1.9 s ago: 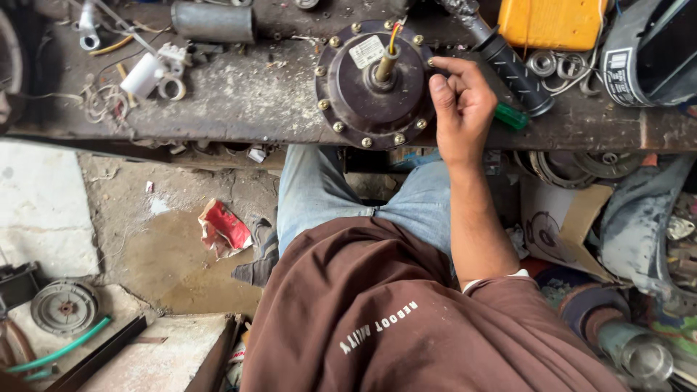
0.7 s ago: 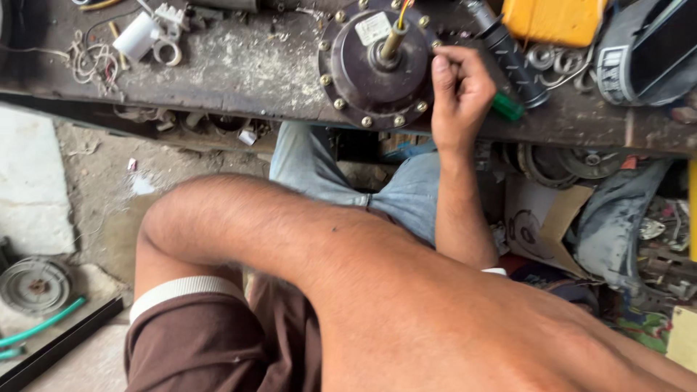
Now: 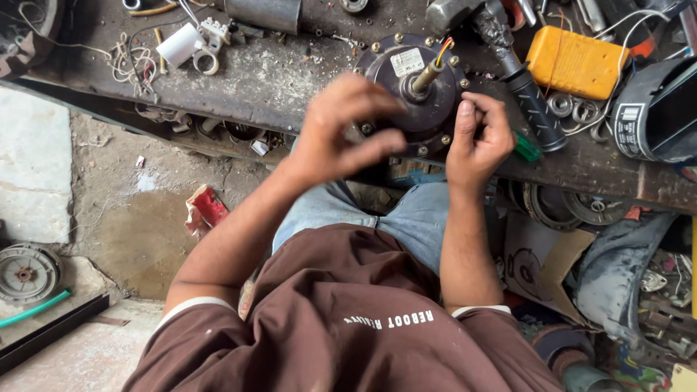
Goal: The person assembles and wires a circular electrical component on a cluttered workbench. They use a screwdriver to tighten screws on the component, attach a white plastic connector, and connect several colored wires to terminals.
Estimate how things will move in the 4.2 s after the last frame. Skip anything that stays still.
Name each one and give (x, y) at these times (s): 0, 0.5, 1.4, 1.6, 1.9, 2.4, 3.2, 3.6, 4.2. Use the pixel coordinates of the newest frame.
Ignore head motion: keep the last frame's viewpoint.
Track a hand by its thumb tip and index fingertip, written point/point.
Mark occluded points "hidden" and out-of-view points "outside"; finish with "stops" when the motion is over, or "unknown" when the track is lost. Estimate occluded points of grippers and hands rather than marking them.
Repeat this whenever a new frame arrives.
yellow-handled tester screwdriver: hidden hidden hidden hidden hidden hidden (497, 124) (489, 140) (490, 112)
bunch of red, yellow and blue motor wires: (443, 51) (443, 51) (444, 52) hidden hidden hidden (441, 73) (431, 77) (442, 85)
left hand: (409, 149)/(408, 106) (408, 98)/(392, 50) (446, 65)/(447, 48) (431, 58)/(437, 46) (430, 67)/(439, 55) (446, 80)/(457, 64) (435, 84)/(429, 78) (418, 89)/(416, 93) (422, 98)/(428, 85)
right hand: (467, 100)/(468, 96) (479, 106)/(486, 101) (505, 121)/(517, 115) (592, 23)/(608, 17) unknown

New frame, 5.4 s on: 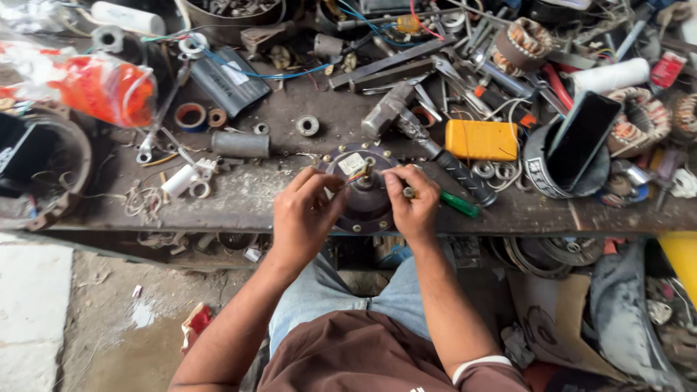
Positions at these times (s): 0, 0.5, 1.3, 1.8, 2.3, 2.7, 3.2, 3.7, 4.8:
yellow-handled tester screwdriver: (408, 193) (406, 197) (408, 195) (407, 196) (408, 197) (406, 198) (370, 229) (381, 228) (373, 239)
bunch of red, yellow and blue motor wires: (355, 176) (355, 188) (357, 182) (355, 179) (359, 180) (358, 179) (361, 179) (372, 178) (363, 185)
left hand: (345, 193)/(339, 189) (347, 205)/(348, 216) (345, 202)/(339, 197) (337, 191)/(336, 181) (339, 197)/(337, 188) (342, 186)/(341, 191) (353, 199)/(353, 201) (368, 209)/(359, 211) (364, 206)/(354, 208)
right hand: (387, 174)/(387, 174) (387, 177)/(388, 177) (389, 177)/(389, 178) (389, 176)/(389, 177) (388, 178)/(387, 180) (389, 180)/(387, 178) (361, 202)/(360, 184) (369, 199)/(373, 186) (363, 207)/(368, 210)

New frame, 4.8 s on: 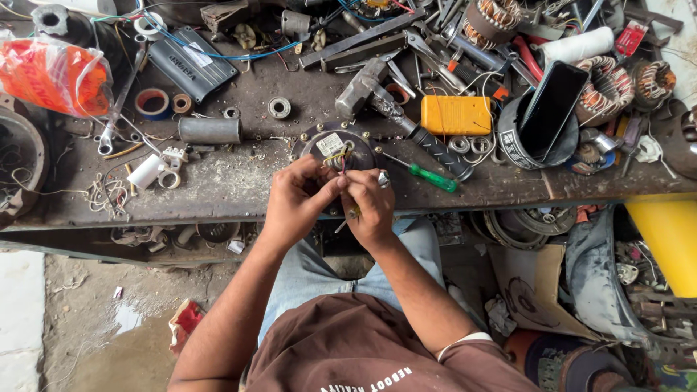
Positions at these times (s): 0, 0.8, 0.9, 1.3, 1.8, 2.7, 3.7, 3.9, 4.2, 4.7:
yellow-handled tester screwdriver: (352, 213) (354, 212) (354, 211) (357, 211) (374, 210) (395, 190) (389, 182) (387, 179) (388, 177) (389, 174)
white plastic terminal connector: (172, 166) (172, 166) (172, 166) (172, 166) (172, 166) (172, 166) (172, 166) (172, 166) (184, 168) (201, 212)
bunch of red, yellow and blue motor wires: (340, 160) (343, 158) (341, 158) (343, 160) (338, 156) (334, 167) (308, 141) stops
left hand: (341, 181)/(331, 183) (332, 182)/(329, 184) (331, 176)/(326, 182) (329, 170)/(329, 180) (315, 162)/(315, 181) (332, 184)/(326, 168) (296, 150)/(282, 134) (191, 160)/(158, 154) (172, 174)/(168, 176) (183, 205)/(196, 200)
right hand: (340, 183)/(345, 184) (340, 181)/(343, 181) (341, 182)/(342, 181) (340, 181)/(343, 180) (359, 187)/(361, 180) (376, 181)/(393, 162) (380, 190)/(391, 165) (375, 181)/(391, 164) (375, 178)/(388, 164) (376, 175)/(387, 162)

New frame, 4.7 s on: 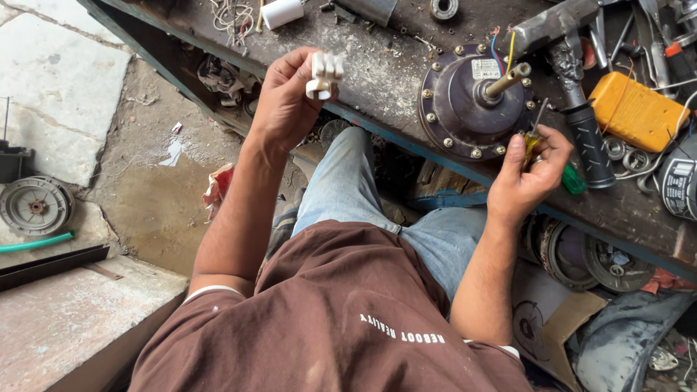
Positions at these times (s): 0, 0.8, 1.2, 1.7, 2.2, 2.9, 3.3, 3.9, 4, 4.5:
white plastic terminal connector: (325, 75) (372, 70) (390, 82) (395, 83) (389, 83) (382, 79) (376, 81) (453, 171) (459, 179) (460, 179)
left hand: (313, 57)/(327, 58) (357, 52)/(367, 56) (373, 59)/(377, 59) (380, 60)/(384, 60) (374, 58)/(379, 60) (368, 54)/(378, 58) (362, 53)/(375, 59) (438, 152)/(449, 167) (442, 156)/(451, 173) (445, 164)/(454, 176)
right hand: (519, 136)/(540, 127) (527, 141)/(542, 111) (527, 131)/(544, 113) (530, 130)/(544, 115) (530, 131)/(542, 117) (530, 132)/(543, 121) (538, 135)/(550, 118) (443, 184)/(475, 151) (455, 189)/(484, 153) (461, 196)/(498, 164)

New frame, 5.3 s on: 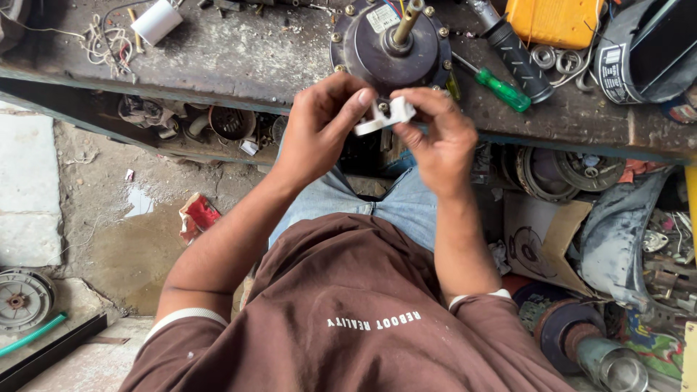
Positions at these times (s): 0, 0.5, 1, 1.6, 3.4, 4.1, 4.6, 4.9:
white plastic terminal connector: (387, 114) (441, 76) (437, 77) (387, 58) (382, 29) (382, 29) (388, 32) (391, 29)
bunch of red, yellow and blue motor wires: hidden outside (422, 15) outside stops
left hand: (368, 94)/(369, 98) (417, 21)/(399, 4) (413, 37)/(412, 6) (388, 37)/(396, 14) outside/(204, 11) (370, 68)/(358, 49) (382, 46)/(380, 17) (373, 46)/(364, 33)
right hand: (395, 125)/(407, 97) (444, 87)/(461, 58) (441, 86)/(459, 58) (390, 69)/(412, 41) (407, 62)/(438, 35) (390, 99)/(400, 92) (391, 53)/(399, 47) (389, 48)/(405, 44)

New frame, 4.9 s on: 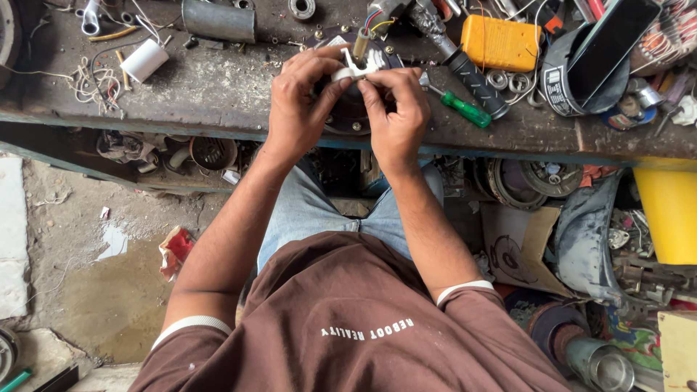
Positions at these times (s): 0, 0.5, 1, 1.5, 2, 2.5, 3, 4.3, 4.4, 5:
yellow-handled tester screwdriver: (430, 112) (430, 112) (430, 112) (430, 112) (430, 112) (430, 112) hidden (587, 62) (590, 69) (402, 119)
white plastic terminal connector: (362, 65) (367, 69) (375, 61) (369, 60) (371, 57) (373, 61) (369, 61) (361, 56) (360, 56) (366, 59)
left hand: (347, 80)/(338, 70) (350, 74)/(353, 28) (371, 48)/(375, 35) (371, 61)/(374, 23) (370, 68)/(357, 32) (368, 75)/(373, 38) (368, 78)/(372, 44) (363, 70)/(358, 40) (362, 69)/(358, 40) (365, 71)/(362, 43)
right hand: (361, 81)/(375, 77) (360, 80)/(382, 51) (359, 74)/(381, 47) (360, 70)/(379, 44) (368, 62)/(397, 51) (373, 72)/(395, 76) (371, 76)/(391, 77) (590, 86)/(597, 86) (597, 93)/(607, 94) (398, 127)/(410, 113)

